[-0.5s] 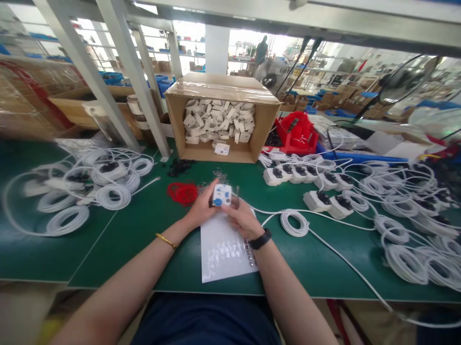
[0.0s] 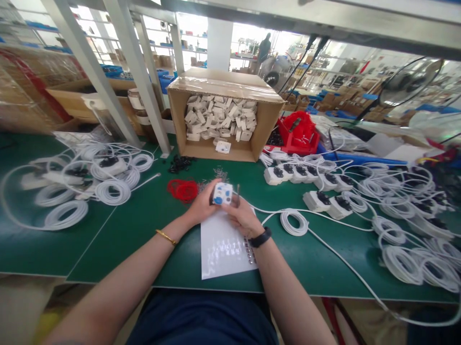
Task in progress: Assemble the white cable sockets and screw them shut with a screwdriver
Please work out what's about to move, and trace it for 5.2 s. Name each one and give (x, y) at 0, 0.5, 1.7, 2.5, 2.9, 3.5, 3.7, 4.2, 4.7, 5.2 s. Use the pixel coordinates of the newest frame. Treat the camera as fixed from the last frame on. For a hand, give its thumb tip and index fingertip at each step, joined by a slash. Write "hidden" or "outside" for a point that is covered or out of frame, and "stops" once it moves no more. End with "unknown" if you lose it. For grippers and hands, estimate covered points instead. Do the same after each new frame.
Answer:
socket base with circuit board and white cable: (233, 199) (232, 199) (233, 199) (232, 197) (215, 199) stops
right hand: (221, 204)/(224, 198) (221, 206)/(224, 197) (223, 203)/(225, 200) (219, 207)/(231, 183) (220, 209)/(226, 184) (221, 211)/(227, 186) (221, 211)/(227, 186) (221, 209)/(225, 189) (222, 211)/(227, 190) (222, 212)/(229, 190)

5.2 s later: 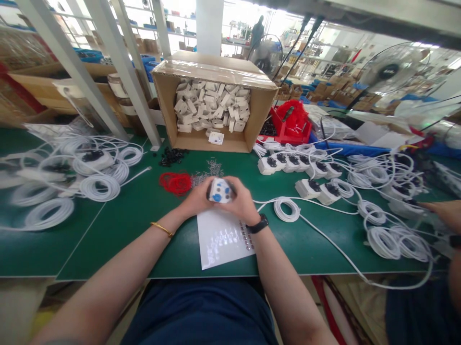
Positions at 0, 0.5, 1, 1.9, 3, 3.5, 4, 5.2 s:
white socket cover with blue markings: (220, 191) (254, 167) (285, 160) (289, 161) (218, 181) (204, 183) (201, 183) (202, 187)
socket base with circuit board and white cable: (211, 193) (220, 190) (221, 191) (217, 191) (218, 192) (212, 191) (204, 197) hidden
thin metal screwdriver tool: hidden hidden hidden hidden hidden (238, 182) (226, 176) (213, 194)
left hand: (220, 202)/(220, 181) (223, 202)/(221, 180) (220, 202)/(221, 181) (219, 200)/(221, 179) (213, 185)/(213, 168) (190, 170)/(212, 172) (188, 175)/(208, 170) (193, 176)/(212, 189)
right hand: (217, 203)/(223, 180) (248, 178)/(263, 156) (277, 170)/(301, 146) (283, 171)/(309, 145) (217, 195)/(222, 168) (215, 181)/(220, 174) (206, 180)/(212, 176) (212, 191)/(205, 185)

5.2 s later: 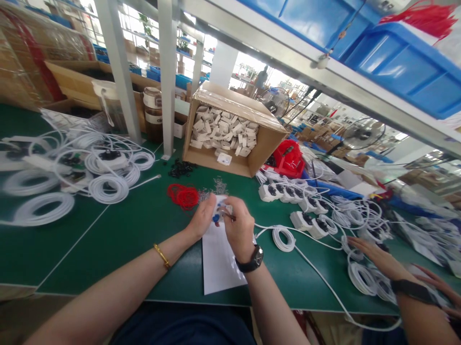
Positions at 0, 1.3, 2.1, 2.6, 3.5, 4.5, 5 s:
left hand: (216, 195)/(227, 209) (216, 196)/(222, 217) (216, 196)/(218, 217) (219, 196)/(219, 216) (218, 196)/(220, 217) (219, 197)/(222, 216) (220, 198)/(218, 219)

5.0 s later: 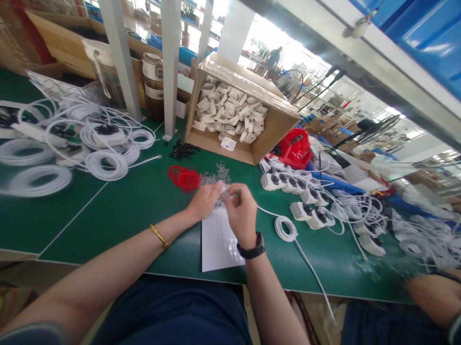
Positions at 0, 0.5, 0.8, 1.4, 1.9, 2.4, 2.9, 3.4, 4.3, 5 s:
right hand: (225, 196)/(229, 195) (227, 196)/(230, 197) (228, 196)/(230, 198) (227, 197)/(230, 201) (228, 197)/(229, 201) (228, 197)/(229, 199) (225, 200)/(233, 202) (226, 200)/(233, 206) (228, 200)/(231, 204) (227, 196)/(227, 196)

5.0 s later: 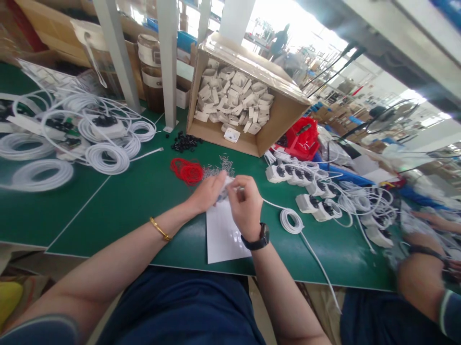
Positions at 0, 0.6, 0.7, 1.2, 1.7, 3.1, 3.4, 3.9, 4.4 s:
white socket cover with blue markings: (225, 187) (232, 183) (231, 181) (230, 179) (230, 180) (226, 177) stops
thin metal screwdriver tool: (238, 190) (256, 200) (252, 201) (241, 206) (245, 212) (242, 200) (243, 199) (242, 196) (240, 195)
left hand: (227, 172)/(225, 195) (226, 176)/(236, 177) (226, 176)/(235, 175) (224, 178)/(232, 174) (225, 183)/(231, 172) (227, 183)/(225, 168) stops
right hand: (232, 189)/(232, 189) (240, 190)/(241, 182) (236, 191)/(238, 181) (236, 191)/(230, 185) stops

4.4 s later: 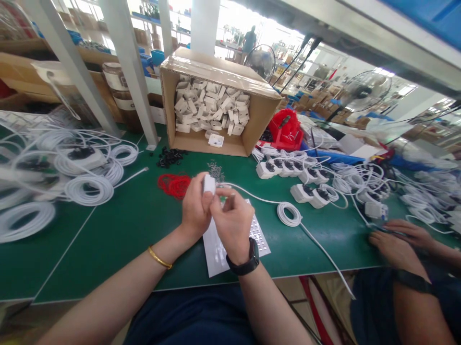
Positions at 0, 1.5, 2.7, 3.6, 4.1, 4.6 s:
white socket cover with blue markings: (209, 185) (212, 187) (222, 198) (225, 197) (224, 197) (221, 193)
thin metal screwdriver tool: (224, 201) (242, 193) (240, 192) (247, 190) (248, 191) (242, 196)
left hand: (208, 192)/(206, 175) (215, 196)/(210, 176) (224, 208)/(225, 186) (227, 209)/(227, 185) (223, 205)/(226, 186) (219, 194)/(225, 184)
right hand: (217, 198)/(213, 195) (220, 200)/(219, 199) (225, 210)/(227, 193) (227, 211)/(229, 190) (228, 211)/(231, 191) (232, 203)/(230, 190)

